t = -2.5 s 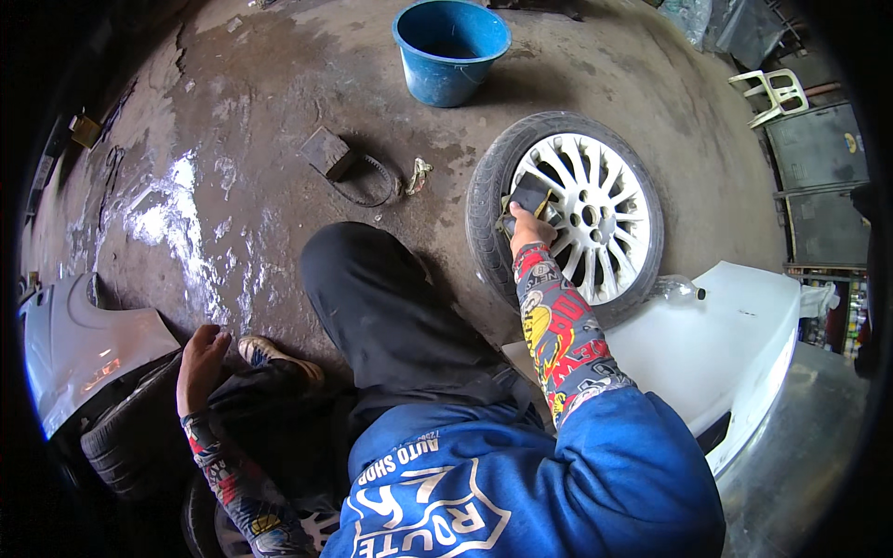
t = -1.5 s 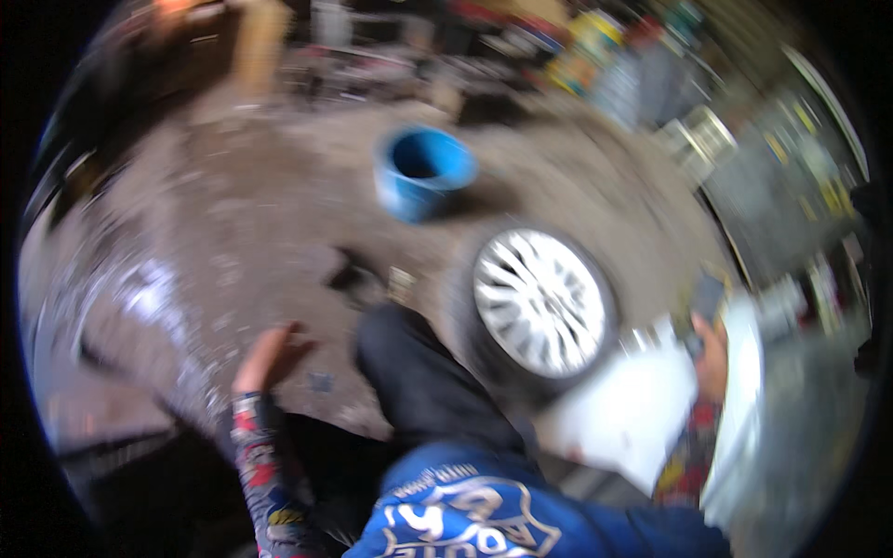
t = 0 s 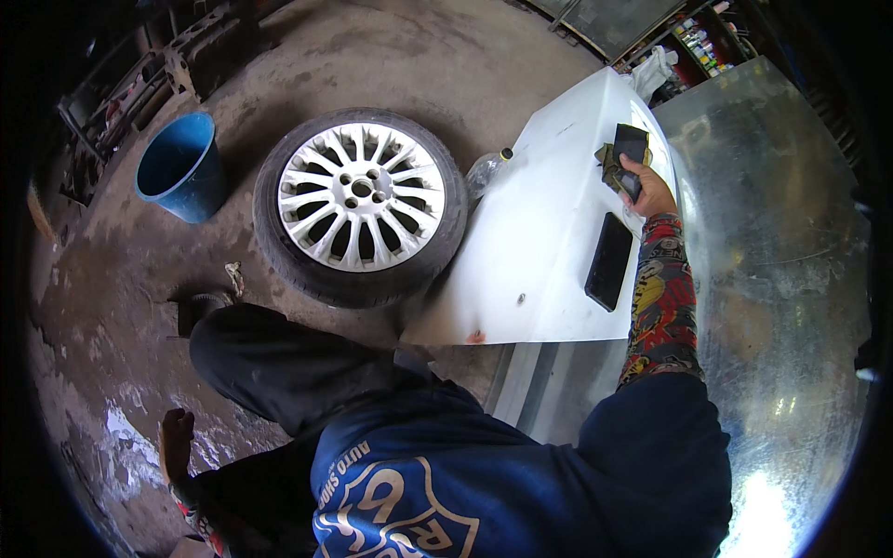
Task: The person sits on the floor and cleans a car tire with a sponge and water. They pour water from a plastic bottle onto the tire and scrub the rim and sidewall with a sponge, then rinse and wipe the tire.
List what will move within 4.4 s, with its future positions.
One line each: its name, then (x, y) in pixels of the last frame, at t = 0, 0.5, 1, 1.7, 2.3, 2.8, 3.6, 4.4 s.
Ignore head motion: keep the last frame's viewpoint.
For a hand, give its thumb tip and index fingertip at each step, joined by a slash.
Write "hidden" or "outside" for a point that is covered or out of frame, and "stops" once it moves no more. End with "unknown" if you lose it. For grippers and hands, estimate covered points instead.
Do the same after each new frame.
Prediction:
bunch of dark sandpaper and yellow sponge: (625, 156) (536, 49) (118, 354) (297, 436) stops
left hand: (188, 415)/(184, 413) (194, 430)/(185, 425) (193, 479)/(186, 478) (218, 510)/(211, 506) (208, 477)/(198, 476) unknown
right hand: (624, 160)/(624, 160) (545, 59)/(539, 60) (149, 329)/(144, 310) (268, 440)/(246, 400) (210, 224)/(230, 165) (342, 264)/(359, 238) (137, 286)/(129, 246) (178, 324)/(174, 303)

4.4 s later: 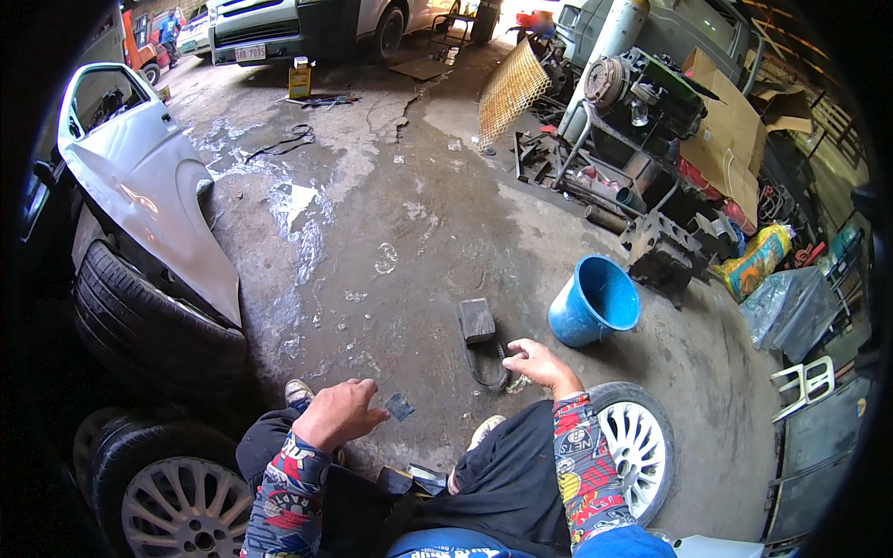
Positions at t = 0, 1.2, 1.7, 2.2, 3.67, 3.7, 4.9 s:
car tire with white spoked rim: (627, 455) (627, 455) (627, 455) (620, 462) (570, 415) (566, 415) (511, 369)
left hand: (386, 414)/(367, 397) (363, 415)/(355, 393) (380, 399)/(370, 382) (403, 406)/(385, 389) (571, 453)/(570, 403) (569, 452)/(569, 403) (496, 377)/(465, 340)
right hand: (505, 361)/(511, 345) (576, 481)/(577, 485) (587, 501)/(589, 502) (584, 479)/(574, 483) (658, 441)/(631, 443) (659, 439)/(632, 441) (536, 301)/(567, 308)

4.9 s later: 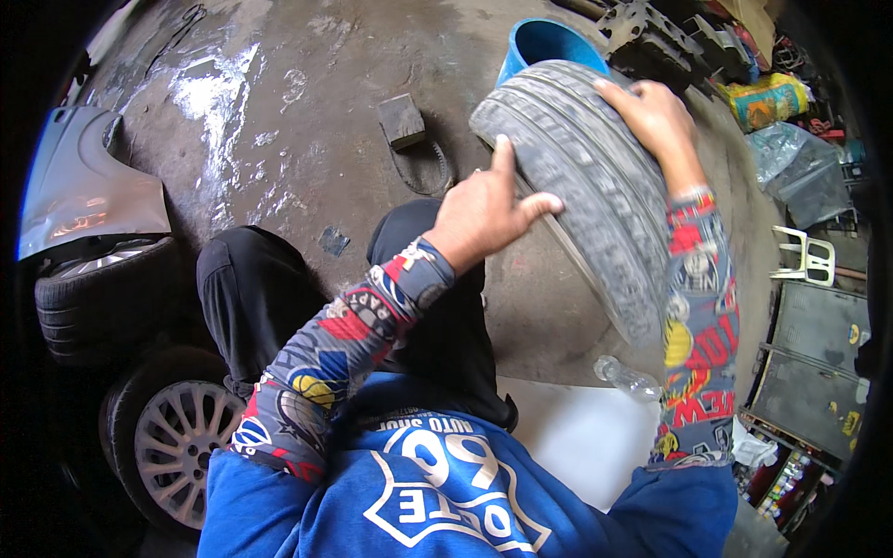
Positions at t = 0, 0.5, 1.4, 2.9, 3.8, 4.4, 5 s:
car tire with white spoked rim: (586, 195) (583, 171) (530, 88) (379, 16) (324, 61) (314, 88) (303, 92)
left hand: (561, 207)/(494, 147) (569, 172)/(549, 186) (465, 53)/(426, 47) outside (207, 59)/(208, 56) (189, 74)/(199, 71) (254, 150)/(247, 138)
right hand: (600, 86)/(636, 101) (706, 284)/(718, 279) (581, 150)/(632, 95) (427, 28)/outside (257, 136)/(272, 43) (453, 101)/(432, 112) (416, 122)/(406, 125)

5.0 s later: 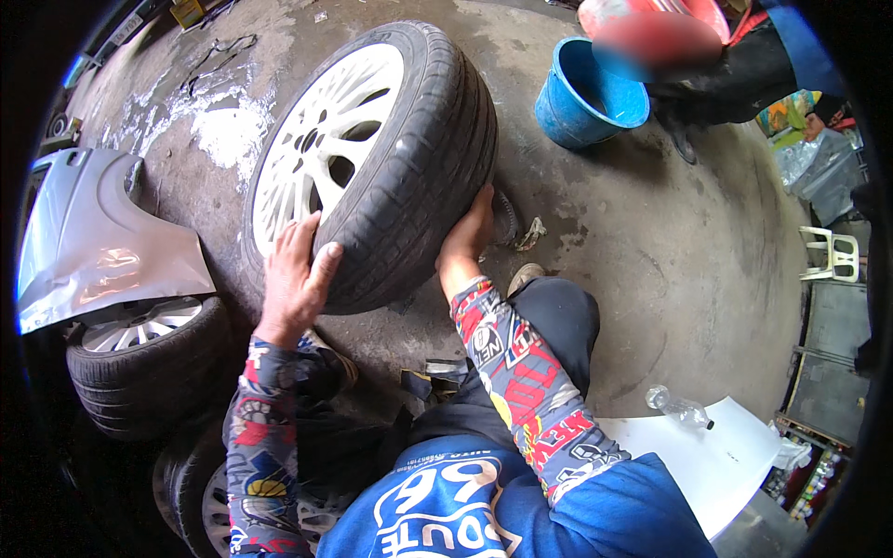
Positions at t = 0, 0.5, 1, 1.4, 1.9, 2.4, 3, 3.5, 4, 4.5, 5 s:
car tire with white spoked rim: (370, 165) (375, 168) (378, 159) (381, 155) (381, 161) (395, 217) (387, 223) stops
left hand: (332, 242)/(315, 220) (387, 238)/(347, 207) (373, 226)/(359, 209) (365, 214)/(344, 204) (360, 202)/(357, 209) (385, 274)/(381, 275) (310, 314)/(289, 290) (342, 346)/(323, 319) (341, 370)/(333, 350) (432, 386)/(434, 356) (445, 368)/(439, 357)
right hand: (492, 193)/(475, 190) (476, 236)/(453, 220) (483, 220)/(463, 218) (468, 236)/(474, 233) (467, 237)/(472, 227) (510, 285)/(513, 284) (519, 237)/(536, 223) (507, 282)/(514, 221) (507, 289)/(512, 222) (520, 278)/(538, 217) (514, 266)/(536, 204)

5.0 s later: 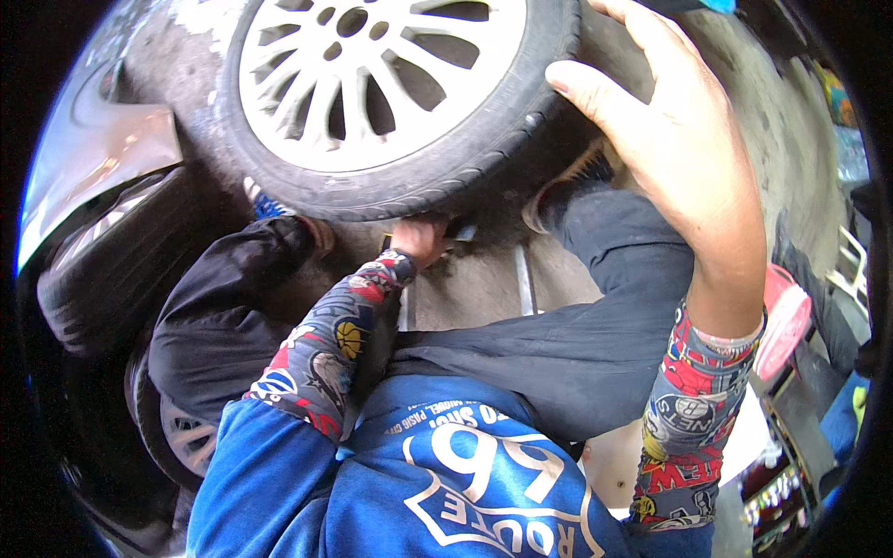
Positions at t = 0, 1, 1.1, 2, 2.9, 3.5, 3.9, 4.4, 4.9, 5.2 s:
black smartphone: hidden hidden hidden hidden (641, 529) (641, 529) (637, 516) (638, 514) (689, 528) (749, 482)
left hand: (444, 245)/(439, 230) (245, 180)/(237, 143) (260, 196)/(244, 163) (287, 222)/(263, 180) (375, 92)/(389, 46) (413, 112)/(421, 71) (410, 118)/(402, 76) (375, 114)/(377, 44) (375, 109)/(378, 49) (351, 132)/(348, 77)
right hand: (572, 83)/(618, 1) (726, 111)/(706, 84) (720, 139)/(679, 120) (839, 190)/(817, 142) (594, 328)/(684, 308) (673, 519)/(669, 533) (663, 509)/(646, 522) (656, 500)/(637, 507) (704, 510)/(690, 507) (764, 463)/(776, 423)

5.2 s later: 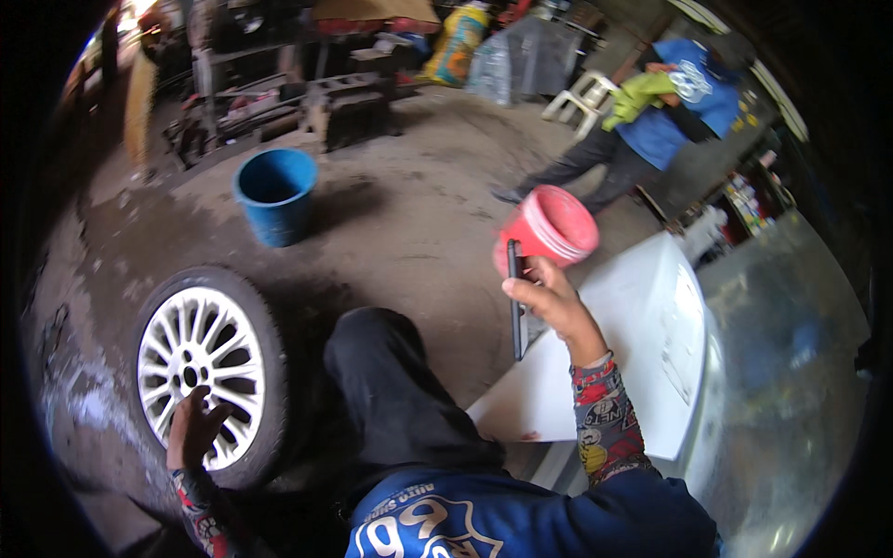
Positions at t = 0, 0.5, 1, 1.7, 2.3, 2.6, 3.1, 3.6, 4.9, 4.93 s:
black smartphone: (516, 299) (294, 319) (287, 404) (240, 303) (239, 306) (239, 308) (239, 310) (235, 330) (246, 334) (247, 333)
left hand: (225, 411)/(209, 394) (231, 451)/(211, 448) (229, 457)/(209, 443) (241, 440)/(229, 433) (235, 446)/(228, 440) (236, 445)/(225, 440) (245, 433)/(232, 418) (246, 441)/(233, 425) (255, 400)/(247, 399) (254, 401)/(247, 401)
right hand: (511, 283)/(513, 266) (307, 370)/(298, 299) (294, 434)/(275, 369) (230, 276)/(231, 277) (225, 278)/(230, 284) (226, 280)/(233, 283) (230, 284)/(234, 283) (221, 312)/(229, 303) (235, 307)/(235, 323) (235, 305)/(236, 322)

